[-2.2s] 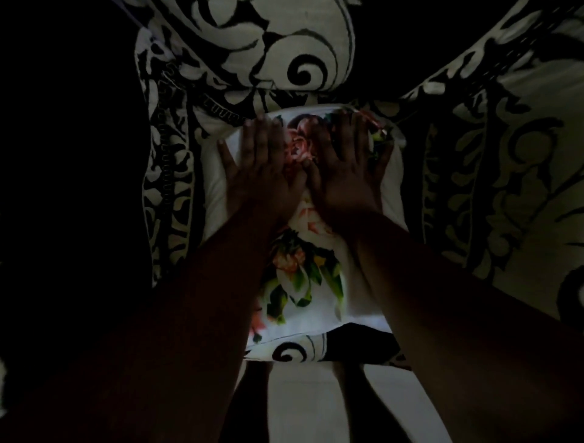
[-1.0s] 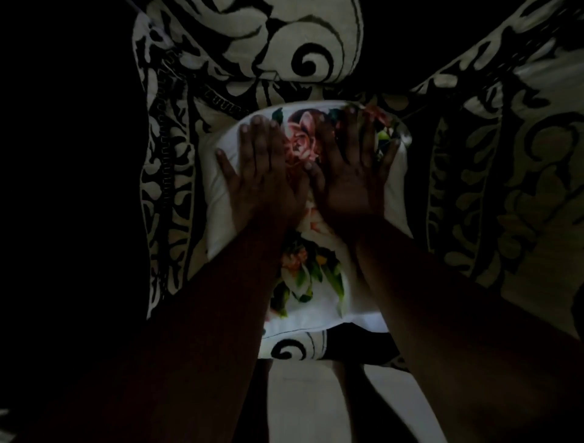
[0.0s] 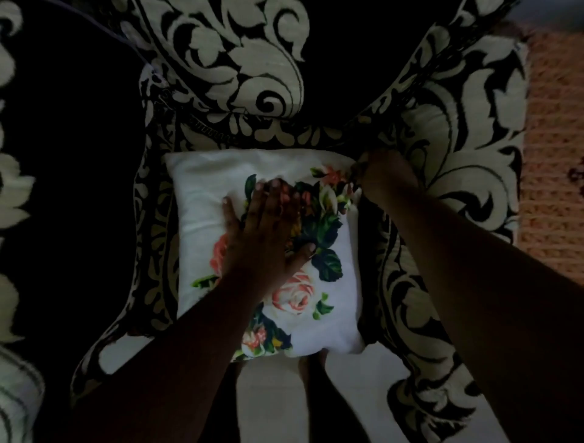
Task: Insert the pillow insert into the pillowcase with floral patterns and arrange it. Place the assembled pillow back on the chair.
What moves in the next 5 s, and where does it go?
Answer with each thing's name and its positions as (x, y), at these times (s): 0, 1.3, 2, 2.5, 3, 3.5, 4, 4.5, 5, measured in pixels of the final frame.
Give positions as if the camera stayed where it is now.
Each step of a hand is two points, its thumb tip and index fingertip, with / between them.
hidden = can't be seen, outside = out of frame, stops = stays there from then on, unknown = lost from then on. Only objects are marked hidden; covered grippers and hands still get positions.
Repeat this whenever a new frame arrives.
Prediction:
white pillow with floral pillowcase: (269, 248) (275, 243) (277, 246) (291, 189) (291, 85) (293, 93) (279, 98) (284, 104) (284, 104)
black and cream patterned backrest cover: (297, 55) (297, 55) (297, 55) (297, 55) (297, 55) (297, 55) (297, 55) (297, 55) outside
left hand: (310, 242)/(286, 193) (248, 208)/(218, 171) (230, 279)/(196, 238) (253, 189)/(215, 182) (234, 90)/(141, 18) outside outside outside outside
right hand: (365, 165)/(364, 168) (270, 198)/(295, 157) (281, 269)/(316, 225) (322, 189)/(398, 142) (315, 113)/(375, 53) (427, 11)/(420, 25) outside outside outside

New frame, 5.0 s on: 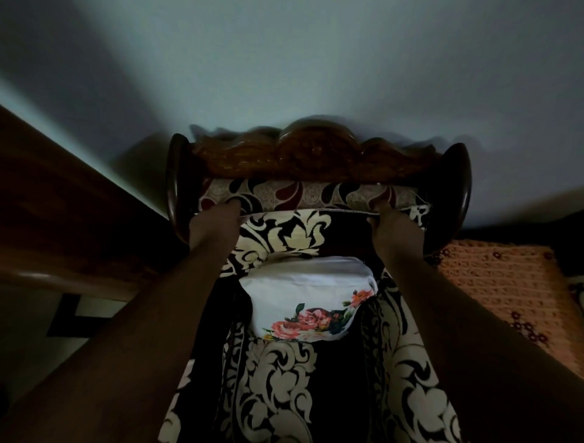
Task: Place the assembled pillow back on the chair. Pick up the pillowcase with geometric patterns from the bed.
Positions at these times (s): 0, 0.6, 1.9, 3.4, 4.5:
black and cream patterned backrest cover: (310, 234) (312, 218) stops
left hand: (234, 218)/(231, 213) (250, 193)/(228, 172) (160, 340)/(152, 280) unknown
right hand: (373, 216)/(377, 202) (371, 209)/(399, 188) (318, 312)/(331, 267) unknown

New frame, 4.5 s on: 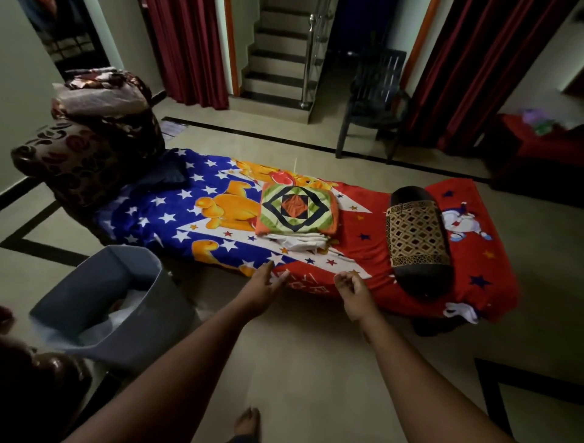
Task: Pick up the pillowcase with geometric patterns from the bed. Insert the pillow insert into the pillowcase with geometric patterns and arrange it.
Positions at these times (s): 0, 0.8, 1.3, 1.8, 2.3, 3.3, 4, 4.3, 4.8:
orange and green geometric pillowcase: (297, 209) (297, 209) (297, 209) (298, 202) (319, 194) outside outside hidden hidden
left hand: (291, 271)/(274, 257) (315, 219)/(307, 202) (313, 227)/(312, 220) (315, 216)/(314, 217) (338, 187)/(339, 186) outside unknown
right hand: (335, 273)/(337, 275) (339, 209)/(341, 214) (327, 217)/(331, 221) (327, 219)/(331, 225) (338, 192)/(354, 192) outside unknown

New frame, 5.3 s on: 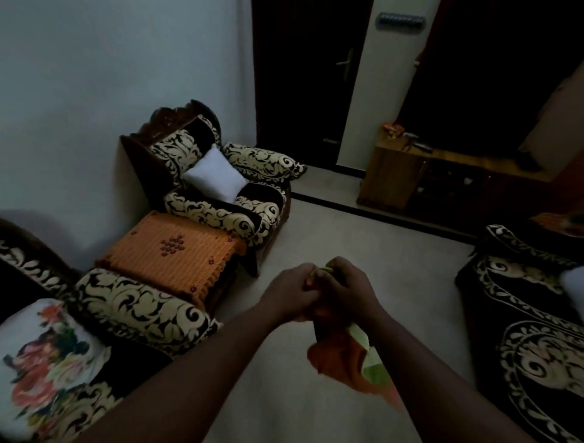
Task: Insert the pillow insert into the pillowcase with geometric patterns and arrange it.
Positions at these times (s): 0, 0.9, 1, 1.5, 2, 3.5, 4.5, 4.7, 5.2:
orange and green geometric pillowcase: (347, 347) (324, 172) (318, 169) (282, 142) (279, 131) (237, 145) (223, 156) (224, 156) (223, 151)
plain white pillow insert: (216, 175) (216, 175) (216, 175) (216, 175) (216, 175) (216, 175) (216, 175) (217, 174) (229, 165)
left hand: (322, 294)/(322, 281) (316, 138)/(315, 143) (305, 131)/(299, 140) (283, 119)/(284, 128) (262, 140)/(242, 143) (204, 161)/(213, 163) (209, 154)/(214, 154) (205, 151)/(211, 157) (204, 150)/(206, 152)
right hand: (319, 274)/(325, 275) (318, 185)/(322, 182) (318, 178)/(318, 180) (286, 159)/(283, 159) (274, 123)/(273, 124) (249, 140)/(252, 141) (221, 165)/(206, 158) (224, 167)/(210, 163) (228, 156)/(215, 152)

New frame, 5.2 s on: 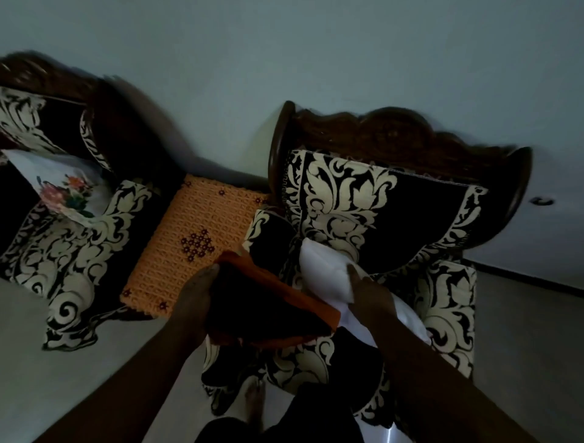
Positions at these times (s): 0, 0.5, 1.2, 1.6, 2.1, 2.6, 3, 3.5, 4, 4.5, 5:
orange and green geometric pillowcase: (266, 303) (215, 327) (217, 363) (276, 376) (322, 370) outside outside outside outside (287, 418) (300, 411)
plain white pillow insert: (351, 292) (353, 334) (360, 406) (420, 437) outside outside outside outside outside (367, 405) (387, 409)
left hand: (217, 268)/(230, 271) (188, 264)/(201, 252) (232, 279)/(224, 285) (320, 301)/(318, 298) (297, 282)/(299, 267) (454, 436)/outside outside outside outside outside/(377, 365) outside/(429, 397)
right hand: (351, 293)/(353, 261) (342, 381)/(377, 329) outside outside outside outside outside/(435, 425) outside outside outside/(407, 424) outside

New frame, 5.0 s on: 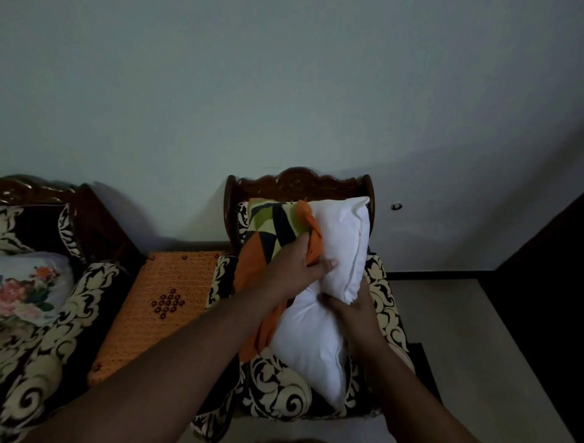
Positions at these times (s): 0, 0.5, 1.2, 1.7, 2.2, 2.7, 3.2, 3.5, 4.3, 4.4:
orange and green geometric pillowcase: (269, 256) (248, 278) (314, 206) (307, 233) (307, 221) (319, 242) (298, 253) (289, 273) (296, 248) (297, 248)
plain white pillow insert: (324, 292) (304, 302) (367, 251) (373, 239) (378, 242) (384, 245) (342, 267) (335, 279) (349, 351) (353, 354)
left hand: (338, 260)/(319, 235) (296, 201)/(297, 212) (294, 274)/(276, 270) (327, 296)/(320, 303) (279, 270)/(266, 256) (310, 313)/(307, 319) (311, 202)/(299, 202) (292, 217)/(298, 224) (348, 252)/(351, 260) (347, 241)/(351, 247)
right hand: (322, 300)/(337, 271) (316, 312)/(325, 286) (357, 266)/(368, 248) (367, 253)/(389, 241) unknown

